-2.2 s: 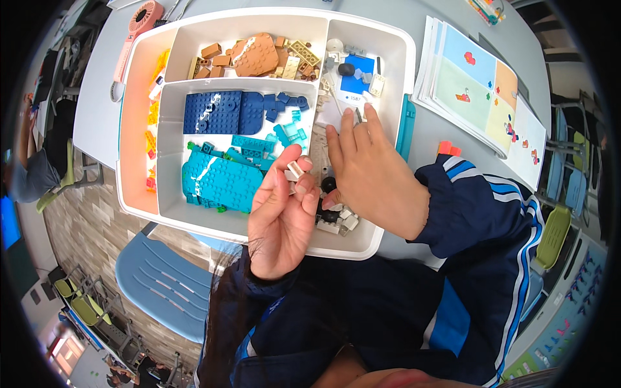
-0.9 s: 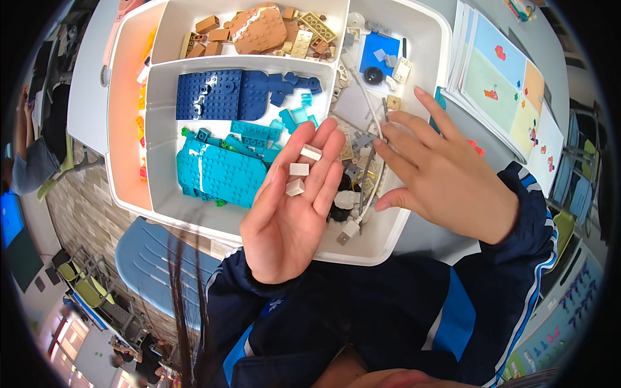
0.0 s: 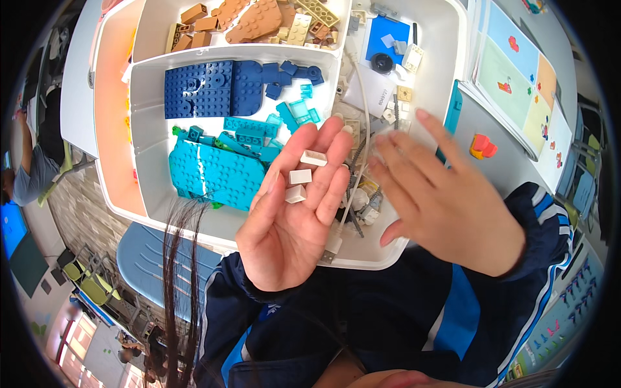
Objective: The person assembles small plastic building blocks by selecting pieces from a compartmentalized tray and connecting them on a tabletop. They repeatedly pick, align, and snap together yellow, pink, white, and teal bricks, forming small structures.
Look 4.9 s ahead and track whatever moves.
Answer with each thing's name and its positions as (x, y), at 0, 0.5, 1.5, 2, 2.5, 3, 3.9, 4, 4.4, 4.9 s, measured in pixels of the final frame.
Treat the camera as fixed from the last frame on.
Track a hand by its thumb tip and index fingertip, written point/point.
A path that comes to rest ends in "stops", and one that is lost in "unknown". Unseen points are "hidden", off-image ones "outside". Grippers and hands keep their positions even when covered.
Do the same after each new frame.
white USB cable: (367, 141) (367, 102) (400, 129) stops
left hand: (277, 176)/(310, 121) (273, 178)/(306, 123) (273, 177)/(304, 122) (264, 176)/(296, 121) unknown
right hand: (395, 234)/(384, 157) (387, 229)/(365, 158) (403, 240)/(396, 196) (390, 265)/(397, 226) (384, 263)/(397, 231) (393, 231)/(404, 200) (391, 145)/(371, 66) (392, 151)/(371, 75) (429, 29)/(412, 19) (456, 31)/(446, 22)

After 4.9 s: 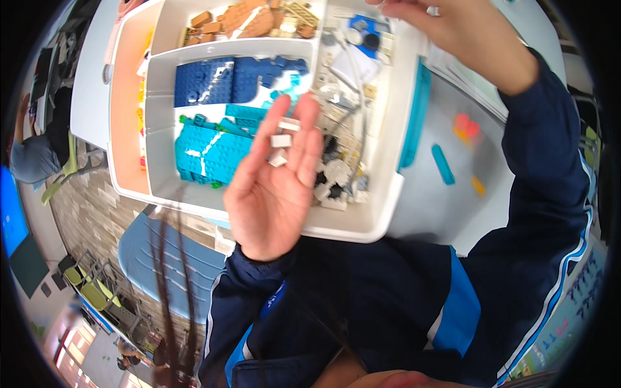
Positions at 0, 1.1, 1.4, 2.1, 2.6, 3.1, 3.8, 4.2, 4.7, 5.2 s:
small white brick: (289, 124) hidden hidden hidden hidden hidden hidden hidden hidden (466, 174)
small white brick: (281, 141) (462, 179) stops
small white brick: hidden (480, 189) (493, 189) (477, 180) (476, 179) (475, 177) (476, 178) (475, 176) (475, 177) (470, 185)
left hand: (254, 148)/(283, 98) (428, 190)/(466, 178) (434, 189)/(460, 179) (440, 194)/(465, 181) (433, 195)/(464, 180) (426, 198)/(464, 180) (431, 195)/(465, 182) (430, 194)/(466, 181) (432, 194)/(462, 186) (438, 195)/(458, 194)
right hand: (400, 11)/(393, 6) (477, 191)/(476, 191) (491, 188)/(492, 185) (475, 183)/(481, 178) (474, 185)/(478, 179) (474, 186)/(477, 180) (477, 186)/(480, 181) (478, 186)/(479, 180) (476, 186)/(477, 180) (473, 186)/(478, 175)

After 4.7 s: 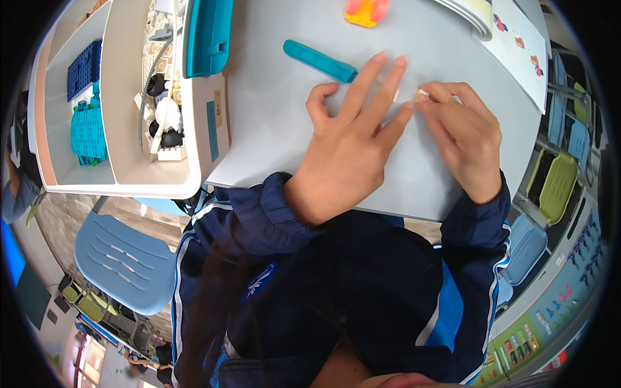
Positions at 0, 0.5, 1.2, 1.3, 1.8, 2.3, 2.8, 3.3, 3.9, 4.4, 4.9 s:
small white brick: hidden (388, 77) (388, 77) (388, 77) (388, 77) (388, 77) (388, 77) (388, 77) (388, 77) (437, 91) (423, 119)
small white brick: (396, 95) (396, 95) (462, 98) (459, 100) (459, 103) (481, 105) (432, 107) (418, 108) (416, 113) stops
small white brick: (423, 94) (414, 104) (413, 105) (412, 104) (409, 102) (413, 104) (415, 104) (411, 104) (409, 111) stops
narrow yellow plate: (418, 96) (430, 108) (428, 108) (428, 108) (424, 106) (428, 107) (423, 106) (427, 112) (425, 115) (423, 120) hidden
left hand: (358, 130)/(406, 113) (356, 124)/(390, 119) (370, 127)/(403, 108) (373, 132)/(404, 106) (373, 133)/(405, 110) (371, 141)/(413, 115) (371, 141)/(412, 116) (370, 141)/(411, 117) (368, 140)/(405, 120) (374, 140)/(405, 123) (375, 140)/(409, 122)
right hand: (430, 110)/(427, 98) (422, 108)/(421, 84) (463, 112)/(465, 94) (460, 110)/(458, 96) (465, 107)/(451, 90) (487, 114)/(473, 79) (432, 119)/(441, 102) (418, 117)/(427, 102) (426, 90)/(420, 59) (438, 99)/(437, 81) (415, 129)/(424, 111)

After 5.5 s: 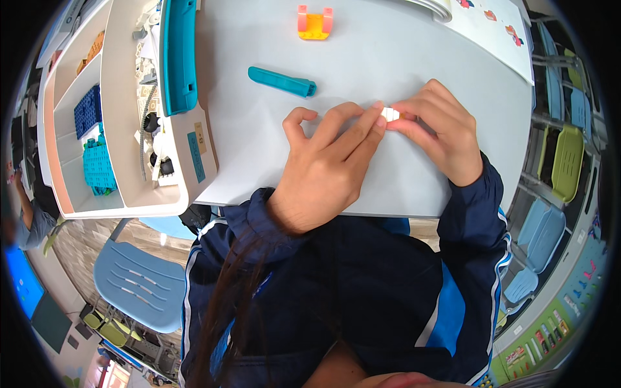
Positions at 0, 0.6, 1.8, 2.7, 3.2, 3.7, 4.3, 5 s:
small white brick: (394, 114) (395, 110) (395, 107) (394, 112) (383, 127) (383, 129) (381, 122) hidden
small white brick: (388, 114) (386, 107) (388, 107) (388, 114) (376, 128) (376, 131) (377, 122) hidden
small white brick: hidden (324, 129) (386, 142) (413, 124) (393, 127) (390, 129) (387, 123) hidden
small white brick: (383, 113) (378, 107) (380, 107) (373, 123) (369, 132) (370, 132) (371, 123) hidden
narrow yellow plate: hidden (403, 111) (405, 107) (402, 110) (399, 126) (397, 128) (394, 118) hidden
left hand: (350, 150)/(380, 121) (280, 150)/(305, 135) (321, 146)/(336, 126) (382, 128)/(389, 102) (369, 142)/(379, 118) (373, 140)/(374, 122) (376, 173)/(371, 117) (53, 209)/(49, 203)
right hand: (390, 128)/(399, 109) (385, 130)/(390, 101) (394, 153)/(392, 136) (422, 131)/(415, 125) (401, 134)/(398, 118) (394, 136)/(396, 113) (391, 133)/(381, 100) (412, 114)/(394, 103)

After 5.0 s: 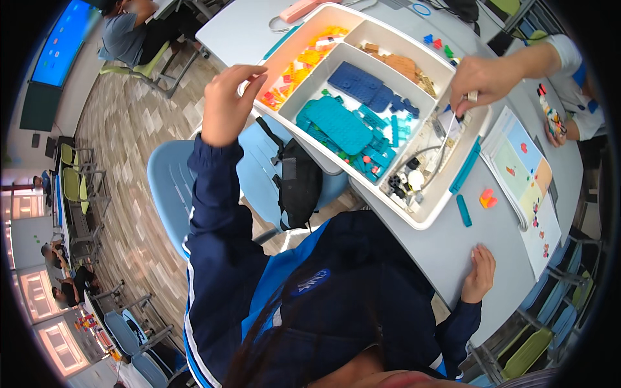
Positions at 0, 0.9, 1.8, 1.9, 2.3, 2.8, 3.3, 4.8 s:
small white brick: hidden hidden (482, 259) (482, 259) (473, 254) (473, 253) (472, 253) (469, 258)
left hand: (262, 79)/(263, 71) (270, 76)/(274, 79) (461, 282)/(472, 284) (464, 273)/(478, 277) (465, 258)/(480, 248) (463, 253)/(476, 248) (463, 255)/(476, 247) (461, 261)/(477, 246)
right hand: (478, 260)/(478, 250) (470, 261)/(473, 251) (465, 287)/(472, 278) (468, 282)/(473, 274) (486, 253)/(487, 248) (483, 254)/(482, 249) (481, 259)/(485, 245) (475, 301)/(487, 297)

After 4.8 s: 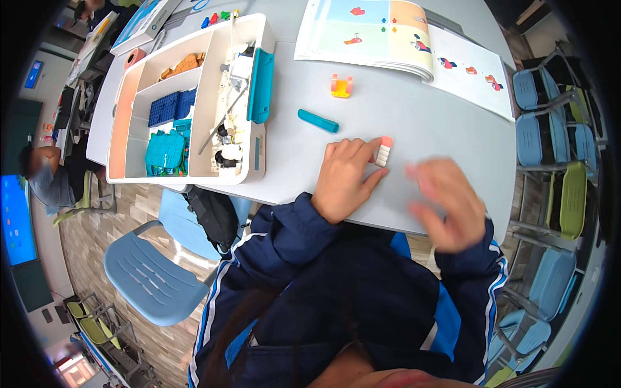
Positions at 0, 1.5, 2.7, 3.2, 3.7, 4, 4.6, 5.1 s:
small white brick: (383, 152) (386, 90) hidden hidden hidden hidden (377, 88) (377, 88)
small white brick: (382, 157) (381, 90) hidden hidden hidden hidden (373, 89) (373, 89)
small white brick: (384, 148) (391, 91) hidden hidden hidden hidden (382, 88) (382, 88)
small white brick: (380, 162) (377, 91) hidden hidden hidden hidden (369, 89) (369, 89)
small pink brick: (387, 142) (392, 89) stops
yellow plate piece: hidden hidden hidden hidden (95, 165) (144, 227) (352, 150) (368, 168)
long teal curved piece: (318, 120) (318, 120) (318, 120) (318, 120) (318, 120) (318, 120) (397, 125) (392, 146)
left hand: (380, 171)/(382, 142) (377, 167)/(382, 136) (133, 127)/(135, 119) (140, 161)/(143, 150) (93, 175)/(84, 177) (142, 246)/(132, 212) (348, 152)/(355, 124) (365, 172)/(367, 156)
right hand: (407, 207)/(410, 190) (400, 97)/(396, 81) (434, 120)/(440, 100) (443, 121)/(450, 105) (420, 126)/(420, 111) (350, 141)/(349, 115) (401, 127)/(392, 105) (396, 152)/(410, 147)

